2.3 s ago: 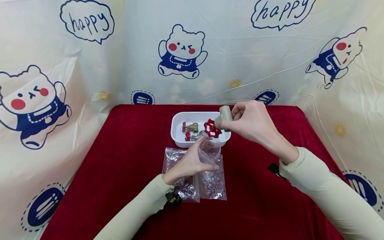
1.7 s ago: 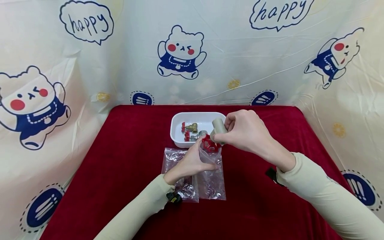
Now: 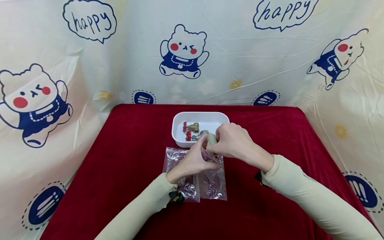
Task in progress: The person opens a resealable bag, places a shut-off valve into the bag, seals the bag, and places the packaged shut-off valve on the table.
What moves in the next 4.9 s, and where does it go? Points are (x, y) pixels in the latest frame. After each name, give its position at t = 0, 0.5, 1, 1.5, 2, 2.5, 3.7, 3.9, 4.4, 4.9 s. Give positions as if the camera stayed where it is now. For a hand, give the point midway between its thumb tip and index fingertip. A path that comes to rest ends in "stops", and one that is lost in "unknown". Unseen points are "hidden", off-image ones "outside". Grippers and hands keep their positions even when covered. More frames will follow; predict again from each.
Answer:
grey shut-off valve with red handwheel: (212, 145) (211, 146) (209, 146) (208, 147) (207, 148) (207, 151) (207, 160) (207, 159) (209, 159) (212, 161)
left hand: (211, 150) (213, 151) (213, 150) (212, 150) (212, 150) (210, 152) (198, 141) (200, 142) (196, 144) (195, 149)
right hand: (212, 146) (211, 148) (209, 150) (206, 151) (206, 152) (204, 153) (204, 172) (206, 169) (212, 164) (223, 155)

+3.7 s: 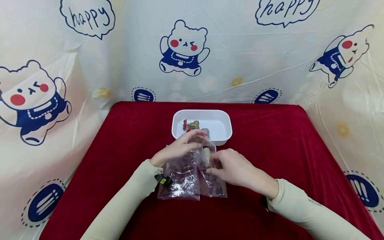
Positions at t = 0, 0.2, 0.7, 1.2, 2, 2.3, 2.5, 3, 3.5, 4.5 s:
left hand: (199, 140) (200, 141) (197, 142) (195, 148) (205, 155) (202, 155) (195, 153) (192, 152) stops
right hand: (204, 171) (206, 169) (212, 163) (223, 154) (224, 156) (225, 155) (226, 154) (228, 154) (206, 151) (197, 153)

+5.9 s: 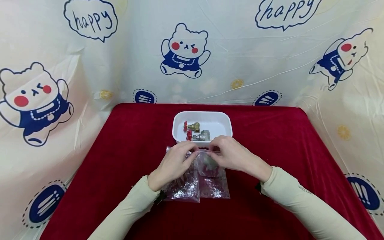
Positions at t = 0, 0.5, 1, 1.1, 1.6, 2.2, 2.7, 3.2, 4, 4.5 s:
right hand: (204, 154) (206, 155) (208, 156) (209, 156) (212, 156) (216, 157) (218, 158) (218, 158) (210, 157) (214, 157)

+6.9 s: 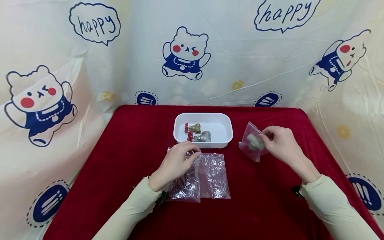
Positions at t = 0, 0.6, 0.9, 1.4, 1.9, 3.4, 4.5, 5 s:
grey shut-off valve with red handwheel: (254, 143) (265, 138) (271, 133) (276, 129) stops
clear resealable bag: (253, 143) (263, 138) (269, 133) (275, 129) stops
left hand: (195, 153) (195, 153) (195, 154) (195, 153) (195, 153) (195, 165) (198, 173) (199, 173)
right hand: (256, 137) (267, 130) (273, 126) (279, 122) (279, 123) (207, 156) (208, 158) (210, 160)

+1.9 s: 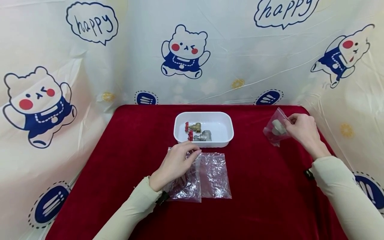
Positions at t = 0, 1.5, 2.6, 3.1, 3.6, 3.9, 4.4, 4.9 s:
clear resealable bag: (215, 175) (215, 175) (214, 178) (212, 180) (214, 175) (215, 173) (221, 163) (215, 165)
left hand: (195, 152) (195, 165) (198, 173) (199, 172) (203, 167) (204, 164) (208, 162) (208, 157)
right hand: (280, 121) (208, 155) (208, 157) (211, 160) (216, 155) (219, 153) (219, 154) (210, 162)

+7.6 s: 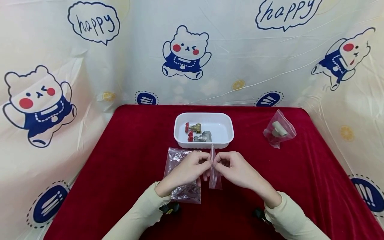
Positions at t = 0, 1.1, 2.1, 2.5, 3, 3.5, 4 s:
left hand: (206, 167) (204, 168) (205, 165) (201, 167) (194, 164) (210, 178) (206, 178)
right hand: (208, 167) (212, 168) (212, 165) (212, 164) (220, 163) (219, 163) (227, 163)

